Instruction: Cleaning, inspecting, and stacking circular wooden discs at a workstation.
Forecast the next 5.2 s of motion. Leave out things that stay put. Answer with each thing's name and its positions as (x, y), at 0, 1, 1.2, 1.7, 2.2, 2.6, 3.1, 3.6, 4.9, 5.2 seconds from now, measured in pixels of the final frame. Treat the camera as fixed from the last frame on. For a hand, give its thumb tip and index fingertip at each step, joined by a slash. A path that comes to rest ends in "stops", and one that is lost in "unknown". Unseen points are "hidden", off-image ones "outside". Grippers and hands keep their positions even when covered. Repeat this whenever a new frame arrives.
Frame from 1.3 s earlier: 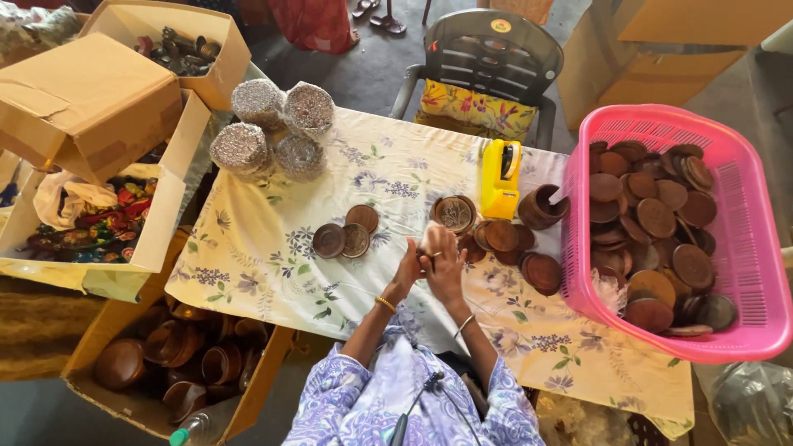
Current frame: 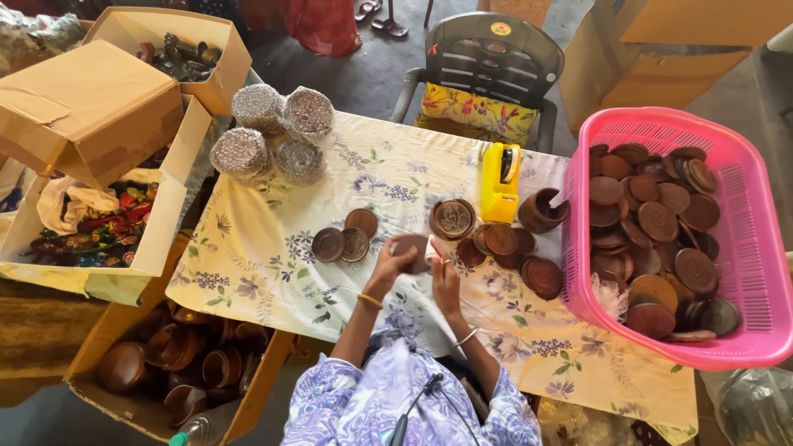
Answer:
round brown wooden disc: (410, 253) (434, 279) (429, 254) (426, 262) (420, 264) (416, 255) (426, 250) (424, 280) (427, 245) (413, 239)
small white cloth: (431, 249) (441, 264) (443, 246) (440, 248) (427, 244) (421, 239) (407, 256) (419, 250) hidden (441, 256)
left hand: (418, 252)/(411, 234) (431, 259)/(435, 270) (416, 240)/(430, 253) (426, 251)/(432, 263) (410, 244)/(436, 242) (395, 239)/(433, 239) (397, 236)/(435, 240) (430, 254)/(422, 267) (434, 259)/(423, 237) (421, 257)/(408, 239)
right hand: (436, 256)/(434, 240) (464, 251)/(433, 252) (449, 254)/(446, 236) (450, 254)/(442, 241) (434, 259)/(433, 236) (415, 256)/(428, 227) (412, 269)/(411, 247) (428, 259)/(424, 239) (433, 267)/(431, 264) (449, 245)/(453, 240)

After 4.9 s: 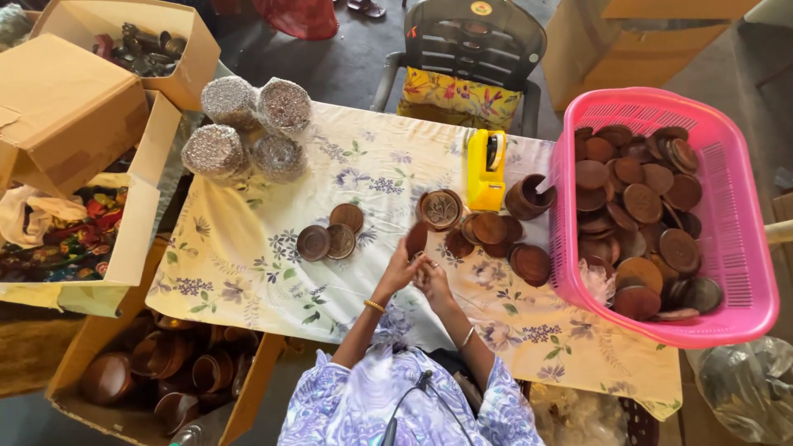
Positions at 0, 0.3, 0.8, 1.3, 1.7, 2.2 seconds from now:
round brown wooden disc: (416, 240) (402, 234) (397, 244) (405, 261) (449, 194) (449, 194)
small white cloth: hidden (430, 248) (426, 269) (423, 283) (425, 268) (436, 234)
left hand: (423, 253)/(412, 231) (410, 251)/(396, 233) (405, 264)/(392, 232) (391, 247)/(397, 253) stops
right hand: (422, 261)/(420, 257) (437, 237)/(441, 232) (425, 257)/(424, 251) (414, 260)/(413, 270) (427, 247)/(420, 257) (429, 213)/(444, 191)

